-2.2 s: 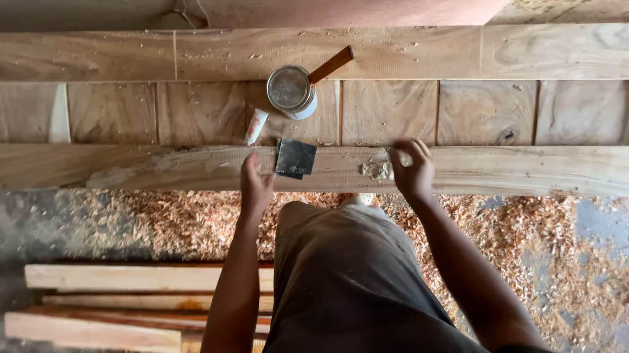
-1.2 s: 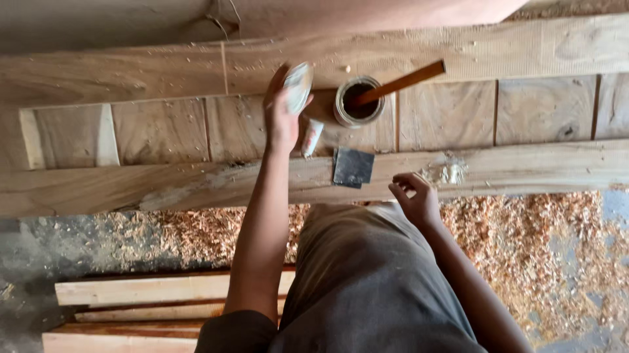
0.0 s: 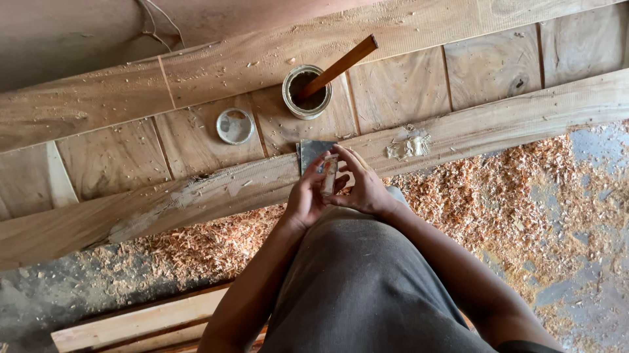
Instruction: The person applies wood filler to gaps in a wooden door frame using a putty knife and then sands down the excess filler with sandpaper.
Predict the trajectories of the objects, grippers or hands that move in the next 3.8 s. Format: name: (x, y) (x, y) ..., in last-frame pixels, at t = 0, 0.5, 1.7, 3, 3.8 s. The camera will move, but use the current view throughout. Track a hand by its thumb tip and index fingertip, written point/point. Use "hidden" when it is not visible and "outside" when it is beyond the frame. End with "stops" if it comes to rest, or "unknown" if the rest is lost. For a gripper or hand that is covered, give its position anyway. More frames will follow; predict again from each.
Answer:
white and red hardener tube: (329, 176) (364, 177) (307, 181) (286, 119) (281, 121)
orange-brown wooden stick: (337, 68) (337, 68) (325, 63) (356, 27) (356, 20)
left hand: (319, 171)/(327, 153) (347, 173)/(349, 154) (281, 171)/(310, 167) (269, 104)/(295, 108) (261, 108)/(289, 110)
right hand: (328, 200)/(337, 142) (368, 199)/(364, 144) (311, 106)/(308, 85) (336, 49)/(342, 47) (336, 51)/(335, 42)

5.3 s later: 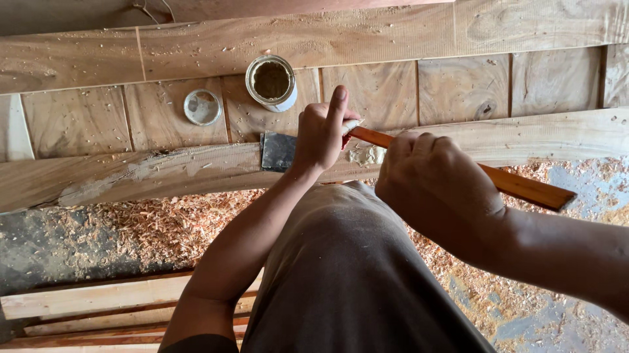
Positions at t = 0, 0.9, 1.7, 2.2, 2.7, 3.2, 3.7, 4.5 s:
white and red hardener tube: (349, 127) (356, 151) (357, 145) (353, 137) (244, 135) (240, 101) (230, 140) (216, 63)
orange-brown wooden stick: (452, 167) (488, 131) (475, 140) (470, 145) (430, 173) (404, 194) stops
left hand: (338, 93)/(356, 122) (361, 114)/(370, 151) (364, 105)/(368, 150) (348, 102)/(360, 146) (209, 116)/(251, 120) (220, 87)/(242, 82) (213, 126)/(227, 123) (222, 120)/(178, 96)
right hand: (420, 156)/(435, 165) (466, 152)/(481, 151) (454, 150)/(473, 162) (448, 156)/(441, 149) (423, 171)/(415, 167) (399, 186)/(396, 182) (394, 185)/(394, 181) (392, 183)/(390, 178)

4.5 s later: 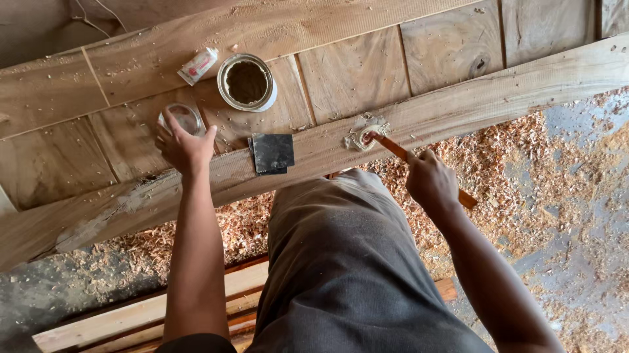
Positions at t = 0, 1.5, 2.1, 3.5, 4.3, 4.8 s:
round metal can lid: (182, 121) (247, 77) (247, 84) stops
orange-brown wooden stick: (421, 169) (409, 176) (411, 182) (305, 229) (367, 169) (425, 196)
left hand: (213, 125)/(161, 108) (261, 102)/(227, 75) (303, 215)/(300, 200) (290, 234)/(291, 238) (283, 236)/(283, 238) (290, 229)/(291, 232)
right hand: (408, 163)/(404, 157) (404, 168)/(400, 164) (398, 175)/(396, 170) (301, 218)/(292, 209) (323, 183)/(319, 173) (411, 193)/(407, 183)

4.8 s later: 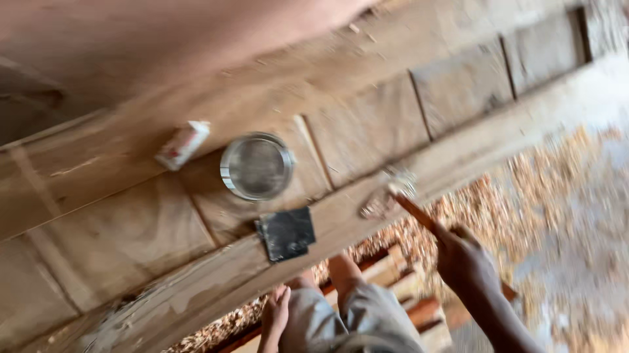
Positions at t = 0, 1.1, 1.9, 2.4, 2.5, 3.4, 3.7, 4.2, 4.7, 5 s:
orange-brown wooden stick: (452, 243) (451, 256) (437, 241) (438, 249) (438, 250) (428, 240) (423, 243) (435, 251) (433, 255) (433, 245)
left hand: (288, 287)/(288, 287) (295, 291)/(292, 292) (331, 305)/(322, 299) (318, 210)/(313, 188) (331, 205)/(326, 185) (338, 208)/(336, 186) (346, 211)/(338, 184) (350, 185)/(337, 148) (348, 184)/(329, 150) (353, 221)/(332, 187)
right hand: (436, 241)/(427, 228) (432, 249)/(419, 235) (425, 242)/(418, 230) (425, 245)/(420, 234) (423, 245)/(419, 234) (427, 250)/(421, 231) (422, 251)/(419, 233) (416, 249)/(413, 234) (410, 242)/(398, 230) (418, 228)/(410, 221)

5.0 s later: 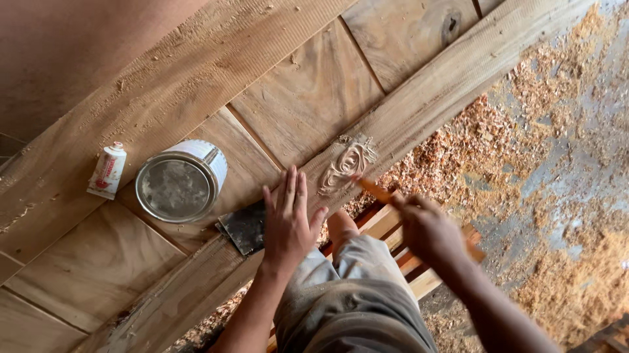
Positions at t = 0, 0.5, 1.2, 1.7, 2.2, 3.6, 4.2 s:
orange-brown wooden stick: (418, 217) (420, 207) (424, 210) (399, 214) (428, 199) (438, 182) (406, 182)
gray square metal scraper: (246, 227) (246, 227) (246, 227) (264, 223) (259, 225) (265, 228) (270, 225)
left hand: (327, 205)/(300, 171) (335, 240)/(309, 207) (264, 259)/(253, 253) (272, 240)/(252, 201) (258, 232)/(235, 211) (277, 242)/(247, 209) (283, 241)/(252, 210)
right hand: (399, 201)/(391, 192) (416, 195)/(413, 194) (399, 211)/(390, 203) (397, 206)/(395, 205) (421, 202)/(417, 199) (427, 186)/(420, 180) (416, 189)/(412, 183)

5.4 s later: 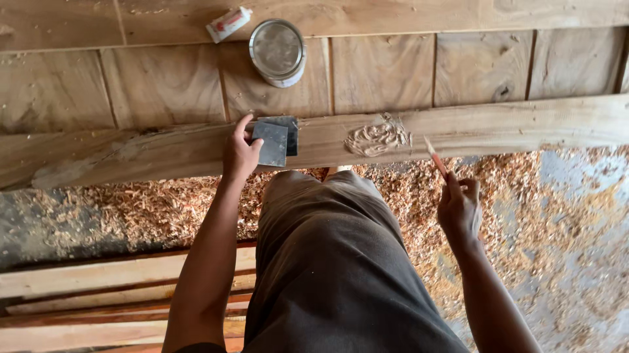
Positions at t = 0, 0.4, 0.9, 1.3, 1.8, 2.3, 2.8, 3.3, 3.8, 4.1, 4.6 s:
orange-brown wooden stick: (450, 182) (283, 55) (294, 37) stops
gray square metal scraper: (269, 144) (252, 153) (235, 149) (235, 157) (334, 152) (336, 168) (316, 173) (293, 176) (290, 196) (291, 193) (262, 183)
dark square metal scraper: (289, 133) (289, 133) (270, 125) (281, 136) (352, 168) (348, 173) (341, 192) (386, 177) (382, 135) (385, 132) (305, 145)
left hand: (263, 142)/(251, 117) (244, 157)/(241, 149) (222, 155)/(232, 157) (235, 170)/(241, 163) (324, 164)/(327, 170) (325, 174)/(337, 149) (309, 183)/(303, 180) (291, 176)/(290, 176) (286, 201)/(289, 206) (286, 199)/(284, 187) (259, 189)/(264, 193)
right hand: (440, 181)/(439, 172) (278, 51)/(274, 44) (281, 122)/(293, 109) (287, 139)/(294, 115) (370, 166)/(354, 150) (345, 172)/(344, 169) (345, 186)/(347, 184) (389, 173)/(390, 166) (394, 135)/(387, 134) (384, 133)/(378, 131) (319, 143)/(309, 135)

